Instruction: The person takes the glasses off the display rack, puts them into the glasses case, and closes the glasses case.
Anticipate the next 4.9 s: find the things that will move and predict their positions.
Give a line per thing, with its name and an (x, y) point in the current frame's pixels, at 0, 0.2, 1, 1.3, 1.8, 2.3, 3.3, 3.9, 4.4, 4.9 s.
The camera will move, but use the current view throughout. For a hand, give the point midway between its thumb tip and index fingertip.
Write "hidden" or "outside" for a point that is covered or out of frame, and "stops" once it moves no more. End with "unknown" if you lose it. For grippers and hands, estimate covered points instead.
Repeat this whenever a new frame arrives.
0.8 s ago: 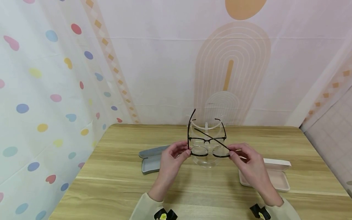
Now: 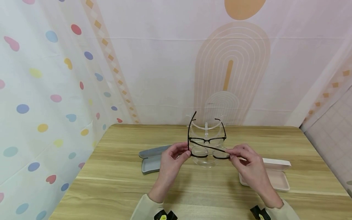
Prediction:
black browline glasses with rounded lenses: (210, 153) (210, 153) (209, 155) (209, 155) (208, 155) (208, 155) (208, 155) (208, 155) (213, 156) (220, 156)
left hand: (181, 148) (181, 149) (181, 149) (181, 148) (182, 149) (182, 150) (182, 153) (183, 154) (187, 154) (194, 155)
right hand: (220, 153) (219, 153) (219, 156) (217, 156) (217, 156) (216, 156) (217, 155) (218, 155) (222, 155) (230, 155)

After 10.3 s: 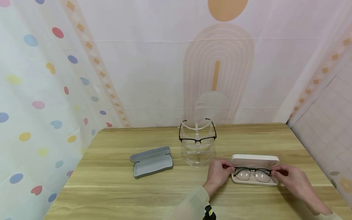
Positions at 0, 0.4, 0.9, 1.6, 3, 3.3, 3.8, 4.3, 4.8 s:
left hand: (224, 168) (224, 168) (219, 162) (227, 155) (229, 160) (228, 162) (229, 167) (229, 169) (229, 171)
right hand: (262, 170) (263, 169) (274, 159) (265, 156) (263, 161) (262, 164) (263, 169) (263, 171) (263, 172)

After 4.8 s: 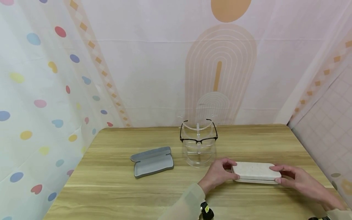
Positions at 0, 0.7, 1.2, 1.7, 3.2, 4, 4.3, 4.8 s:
left hand: (229, 171) (228, 173) (229, 172) (226, 166) (185, 153) (168, 142) (168, 138) (169, 136)
right hand: (264, 173) (263, 176) (263, 175) (263, 167) (244, 152) (224, 144) (219, 140) (215, 135)

